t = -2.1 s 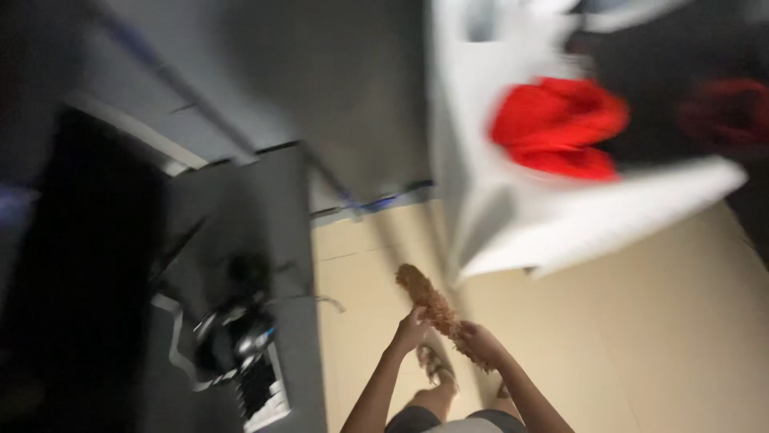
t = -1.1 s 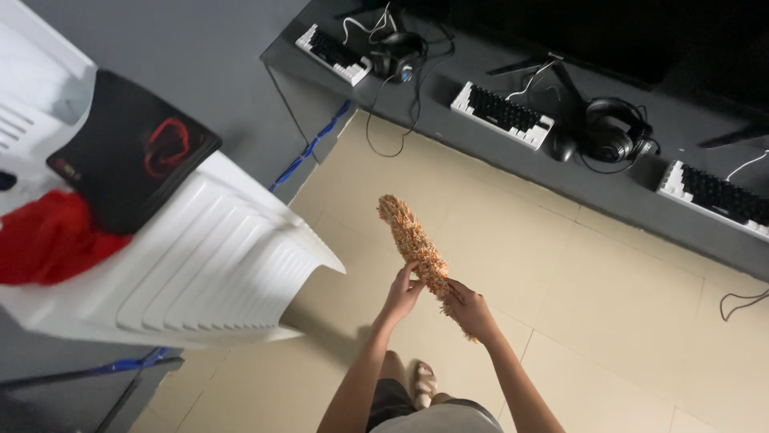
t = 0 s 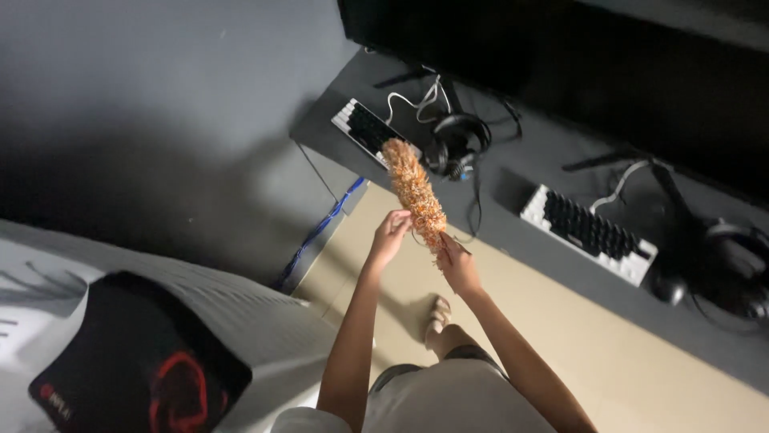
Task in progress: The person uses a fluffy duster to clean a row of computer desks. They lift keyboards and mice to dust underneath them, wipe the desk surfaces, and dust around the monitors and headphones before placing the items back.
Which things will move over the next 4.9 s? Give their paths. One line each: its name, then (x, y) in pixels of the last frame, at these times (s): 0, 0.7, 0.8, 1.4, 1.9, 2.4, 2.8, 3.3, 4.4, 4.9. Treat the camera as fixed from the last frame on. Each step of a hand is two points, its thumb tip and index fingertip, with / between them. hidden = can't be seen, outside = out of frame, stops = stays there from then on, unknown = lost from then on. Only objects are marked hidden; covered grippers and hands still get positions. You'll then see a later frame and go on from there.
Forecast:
orange fluffy duster: (416, 195) (362, 131) (355, 126) (418, 134) (415, 142) (387, 131) (415, 127) (369, 98) (347, 91) (364, 137)
black and white keyboard: (374, 135) (374, 135) (374, 135) (377, 131) (371, 141) (359, 146) (349, 106) (353, 87) (340, 91) (334, 99)
left hand: (408, 220)/(409, 212) (344, 156)/(341, 150) (345, 151)/(341, 143) (353, 134)/(372, 102) (350, 155)/(363, 117) (351, 133)/(363, 158) (333, 114)/(346, 136) (339, 116)/(329, 74) (330, 120)/(316, 85) (329, 123)/(313, 92)
right hand: (442, 250)/(443, 231) (382, 177)/(382, 165) (379, 172)/(379, 159) (402, 191)/(410, 178) (403, 200)/(413, 187) (379, 199)/(389, 186) (397, 180)/(408, 172) (384, 158)/(388, 152) (362, 131)/(367, 123) (385, 174)/(389, 159)

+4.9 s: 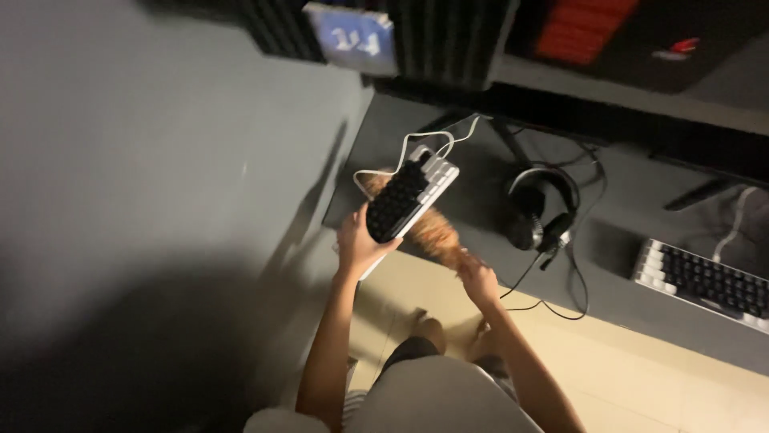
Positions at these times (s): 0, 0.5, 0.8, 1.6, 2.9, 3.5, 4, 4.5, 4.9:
orange fluffy duster: (423, 224) (479, 211) (480, 213) (584, 243) (581, 238) (597, 251) (591, 259) (482, 240) (492, 200)
black headset with cable: (542, 210) (542, 210) (542, 210) (531, 205) (384, 175) (376, 177) stops
black wired mouse: hidden hidden hidden hidden (541, 207) (538, 199) (537, 232) (424, 242) (429, 241)
left hand: (399, 239)/(368, 203) (401, 234)/(369, 200) (399, 226)/(371, 191) (537, 234)/(522, 200) (388, 182)/(367, 167) (542, 231)/(545, 199) (539, 246)/(519, 212) (423, 248)/(399, 249) (425, 242)/(402, 243)
right hand: (461, 266)/(462, 248) (483, 286)/(488, 266) (485, 289)/(490, 271) (588, 333)/(593, 308) (569, 314)/(572, 297) (595, 337)/(605, 315) (629, 343)/(627, 328) (536, 290)/(526, 273) (511, 260)/(510, 245)

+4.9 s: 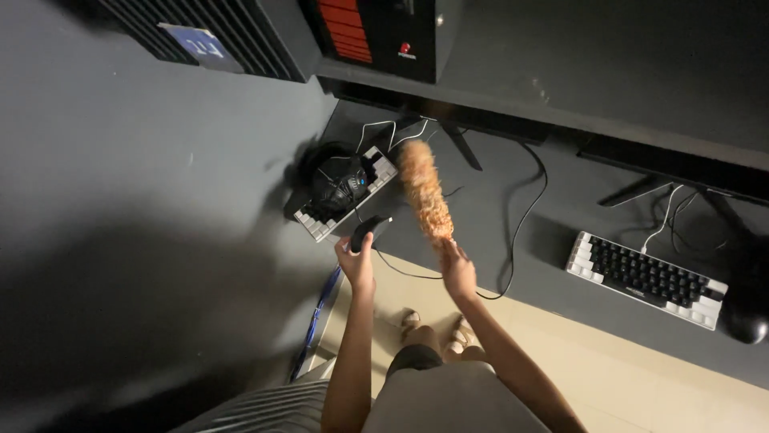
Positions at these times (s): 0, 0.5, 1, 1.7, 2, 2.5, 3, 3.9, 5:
orange fluffy duster: (428, 197) (432, 168) (426, 162) (447, 188) (491, 209) (507, 219) (438, 161) (467, 157) (568, 261)
black wired mouse: (367, 233) (372, 225) (391, 219) stops
left hand: (367, 236)/(349, 237) (379, 226)/(367, 220) (398, 231)/(383, 210) (395, 225)/(381, 202) (423, 223)/(421, 199) (468, 232)/(470, 218) (394, 209)/(387, 197) (416, 231)/(415, 218) (512, 273)/(514, 254)
right hand: (444, 252)/(445, 239) (443, 213)/(447, 214) (433, 206)/(434, 201) (462, 256)/(466, 243) (495, 267)/(500, 254) (499, 282)/(505, 268) (443, 204)/(445, 198) (468, 197)/(470, 198) (555, 338)/(567, 316)

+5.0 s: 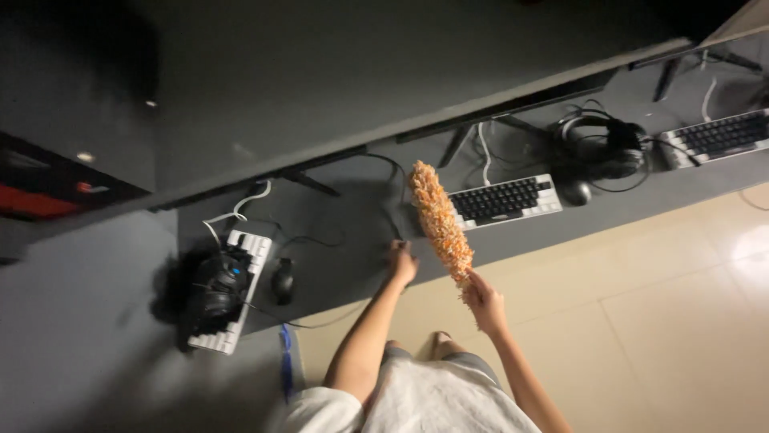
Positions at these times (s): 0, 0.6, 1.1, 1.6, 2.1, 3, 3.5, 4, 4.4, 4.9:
orange fluffy duster: (442, 225) (438, 216) (365, 188) (406, 192) (423, 235) (512, 238) (580, 226) (539, 241) (592, 222) (579, 230)
left hand: (418, 259)/(411, 243) (389, 266)/(386, 264) (353, 280)/(355, 280) (354, 282)/(348, 275) (344, 295)/(330, 285) (438, 259)/(403, 255) (469, 224)/(441, 208) (471, 233)/(447, 204) (477, 236)/(466, 189) (475, 239)/(462, 191)
right hand: (471, 291)/(468, 268) (464, 273)/(461, 256) (402, 221)/(396, 210) (427, 240)/(426, 233) (457, 304)/(449, 284) (544, 301)/(541, 286) (605, 304)/(602, 277) (601, 299)/(592, 278) (618, 294)/(617, 271) (592, 302)/(594, 284)

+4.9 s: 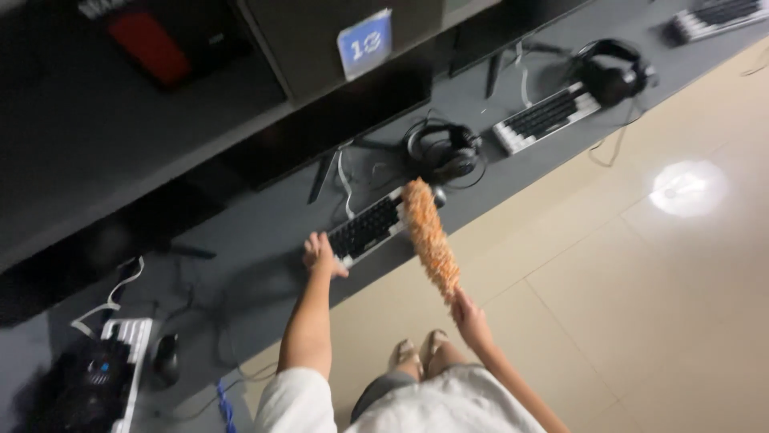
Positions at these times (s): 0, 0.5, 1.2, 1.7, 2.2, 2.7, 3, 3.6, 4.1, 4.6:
orange fluffy duster: (431, 239) (428, 247) (392, 257) (331, 229) (283, 239) (348, 188) (337, 213) (362, 197) (394, 217) (402, 230)
black and white keyboard: (368, 229) (373, 249) (303, 223) (278, 230) (303, 235) (308, 237) (312, 237) (320, 238) stops
left hand: (348, 270)/(325, 228) (367, 286)/(345, 268) (292, 276)/(320, 270) (287, 287)/(284, 267) (300, 292)/(294, 273) (306, 288)/(295, 272) (308, 284)/(304, 270) (314, 279)/(301, 262) (323, 283)/(301, 260) (313, 291)/(294, 261)
right hand: (456, 304)/(455, 286) (458, 323)/(458, 303) (428, 321)/(424, 302) (368, 276)/(363, 270) (337, 251)/(331, 247) (375, 226)/(374, 219) (382, 236)/(380, 233) (393, 238)/(390, 226) (426, 265)/(423, 250) (440, 283)/(434, 265)

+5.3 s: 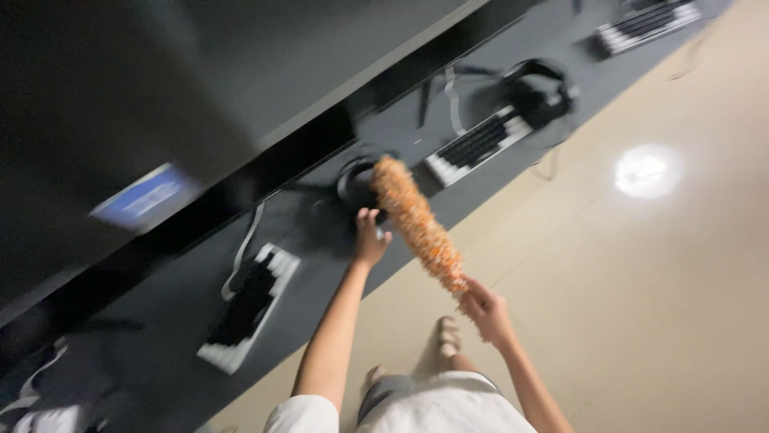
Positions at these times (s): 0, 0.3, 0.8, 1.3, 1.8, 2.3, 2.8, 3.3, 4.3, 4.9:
orange fluffy duster: (419, 227) (455, 206) (463, 186) (370, 247) (310, 268) (365, 255) (408, 233) (399, 238) (380, 228) (331, 246)
black headset with cable: (368, 183) (377, 187) (364, 179) (283, 242) (212, 319) (205, 316) stops
black wired mouse: (367, 231) (367, 231) (367, 231) (367, 231) (367, 231) (367, 231) (367, 231) (356, 242) (292, 285) (275, 316)
left hand: (389, 233)/(376, 209) (398, 212)/(379, 186) (385, 205)/(363, 192) (312, 281)/(295, 262) (242, 345)/(215, 335) (234, 342)/(189, 337) (341, 286)/(334, 275) (371, 239)/(349, 227) (288, 294)/(293, 280) (284, 320)/(269, 312)
right hand: (470, 296)/(465, 278) (508, 271)/(500, 251) (513, 249)/(506, 233) (453, 291)/(439, 275) (382, 323)/(371, 306) (406, 315)/(401, 300) (440, 297)/(437, 281) (458, 267)/(447, 257) (434, 275)/(430, 271) (378, 285)/(371, 273)

